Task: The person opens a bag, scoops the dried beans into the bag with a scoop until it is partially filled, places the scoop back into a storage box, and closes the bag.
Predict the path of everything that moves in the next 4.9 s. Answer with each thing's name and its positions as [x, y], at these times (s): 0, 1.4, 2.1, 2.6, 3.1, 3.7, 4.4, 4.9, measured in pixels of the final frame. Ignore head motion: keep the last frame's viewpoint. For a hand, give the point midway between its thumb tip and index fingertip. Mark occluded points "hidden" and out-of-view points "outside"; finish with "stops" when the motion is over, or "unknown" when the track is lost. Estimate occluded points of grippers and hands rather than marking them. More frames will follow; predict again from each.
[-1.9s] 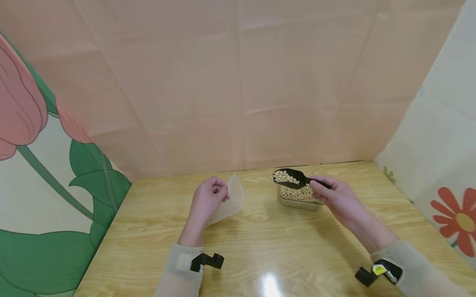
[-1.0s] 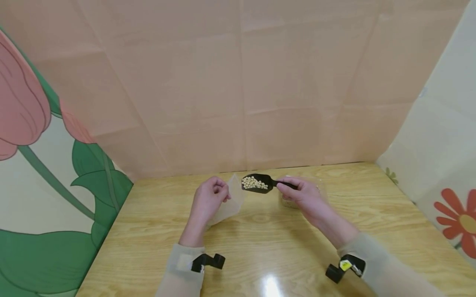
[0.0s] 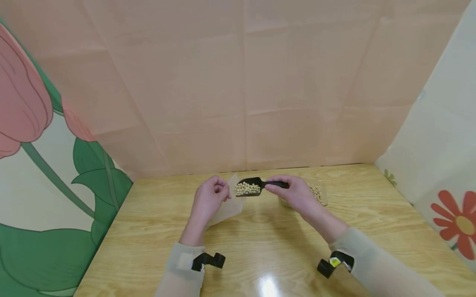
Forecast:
black plastic scoop: [254, 186] [252, 188] [261, 182] [280, 181] [300, 184] [319, 184] [329, 185] [329, 186]
right hand: [274, 185] [268, 187] [280, 182] [302, 181] [321, 183] [340, 184] [347, 185] [348, 184]

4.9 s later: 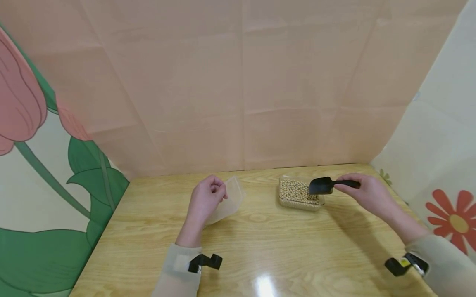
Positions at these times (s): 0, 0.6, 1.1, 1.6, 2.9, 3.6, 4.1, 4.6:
black plastic scoop: [326, 186] [326, 186] [321, 189] [314, 192] [307, 192] [305, 191] [307, 187] [310, 184]
right hand: [345, 183] [344, 184] [337, 187] [330, 191] [323, 192] [324, 191] [328, 190] [331, 188]

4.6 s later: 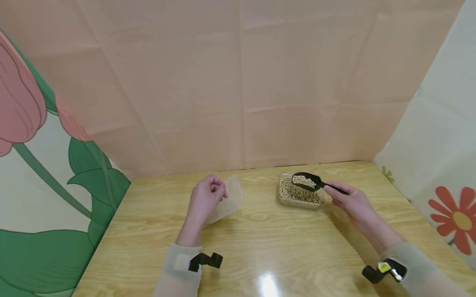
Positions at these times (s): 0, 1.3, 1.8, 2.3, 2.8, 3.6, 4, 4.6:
black plastic scoop: [311, 182] [285, 182] [269, 184] [255, 185] [249, 187] stops
right hand: [333, 186] [308, 181] [292, 182] [276, 184] [269, 184] [265, 185] stops

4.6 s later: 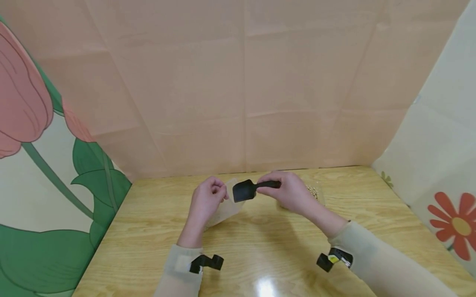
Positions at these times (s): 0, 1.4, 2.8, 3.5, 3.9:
black plastic scoop: [249, 190] [303, 180] [319, 191] [309, 194] hidden
right hand: [267, 188] [322, 179] [335, 188] [325, 191] unknown

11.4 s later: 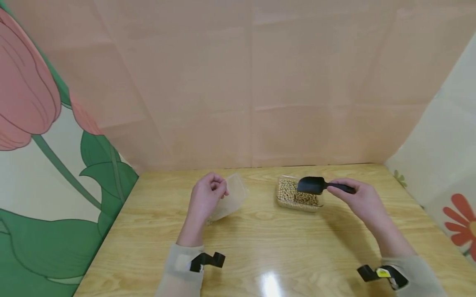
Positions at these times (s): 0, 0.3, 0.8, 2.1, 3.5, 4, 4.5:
black plastic scoop: [317, 185] [325, 185] [330, 184] [313, 190] [303, 192] [301, 191] [305, 187]
right hand: [337, 185] [344, 185] [346, 183] [328, 188] [320, 192] [322, 191] [327, 189]

